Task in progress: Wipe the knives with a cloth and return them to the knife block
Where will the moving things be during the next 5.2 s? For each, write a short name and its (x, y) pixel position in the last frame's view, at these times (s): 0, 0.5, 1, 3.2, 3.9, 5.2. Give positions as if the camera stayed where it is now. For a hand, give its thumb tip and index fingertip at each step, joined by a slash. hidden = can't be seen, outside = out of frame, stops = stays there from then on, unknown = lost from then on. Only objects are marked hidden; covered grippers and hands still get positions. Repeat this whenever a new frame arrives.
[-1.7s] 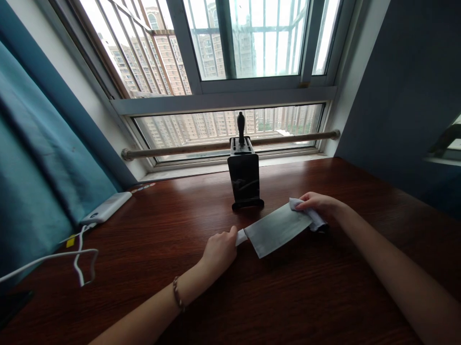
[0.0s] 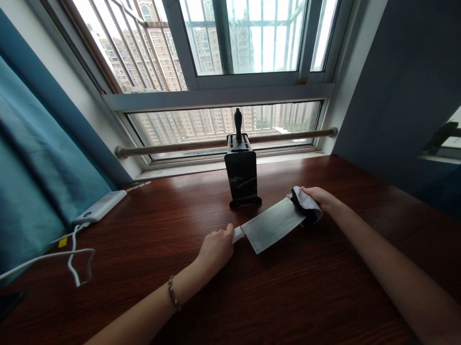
white-handled cleaver: (264, 227) (263, 228) (263, 228) (162, 147) (195, 85) (223, 95)
white and black cloth: (305, 204) (302, 221) (301, 219) (264, 221) (264, 228) (266, 226)
left hand: (226, 240)/(229, 237) (226, 240)/(230, 237) (226, 240)/(230, 237) (69, 109)/(55, 108) (193, 68)/(179, 63) (230, 86)/(226, 79)

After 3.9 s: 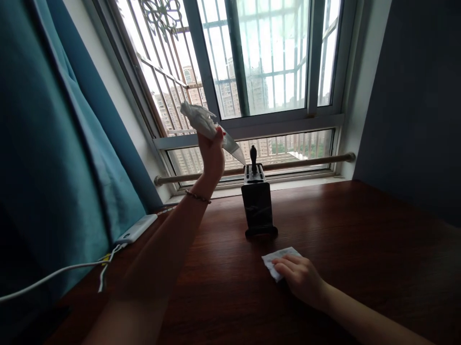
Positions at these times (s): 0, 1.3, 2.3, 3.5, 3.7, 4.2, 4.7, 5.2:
white-handled cleaver: (222, 137) (242, 137) hidden (247, 159) stops
white and black cloth: (281, 263) (285, 259) (284, 259) (272, 273) (276, 279) (356, 236) (380, 291) (365, 285)
left hand: (221, 127)/(212, 124) (247, 130)/(244, 126) unknown
right hand: (283, 269)/(276, 273) (283, 266)/(277, 271) (284, 266)/(274, 269) (277, 262)/(278, 262) (287, 266)/(285, 265) (374, 269)/(360, 259) (363, 279)/(354, 252) (345, 278)/(340, 248)

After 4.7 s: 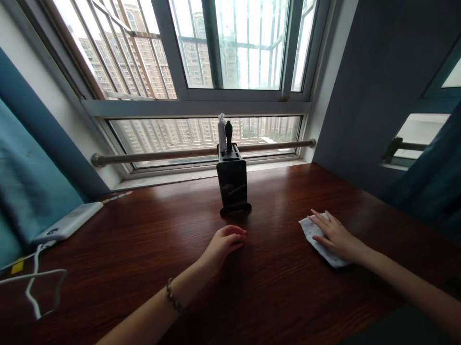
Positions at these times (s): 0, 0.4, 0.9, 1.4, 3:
black knife block: (233, 181) (233, 181) (233, 181) (232, 182) (327, 173)
left hand: (243, 235)/(242, 232) (243, 238)/(244, 235) (233, 228)/(228, 213) (233, 196)/(224, 175) (320, 196)/(311, 172)
right hand: (315, 235)/(310, 217) (303, 237)/(300, 216) (260, 210)/(266, 193) (239, 186)/(243, 178) (357, 172)/(365, 163)

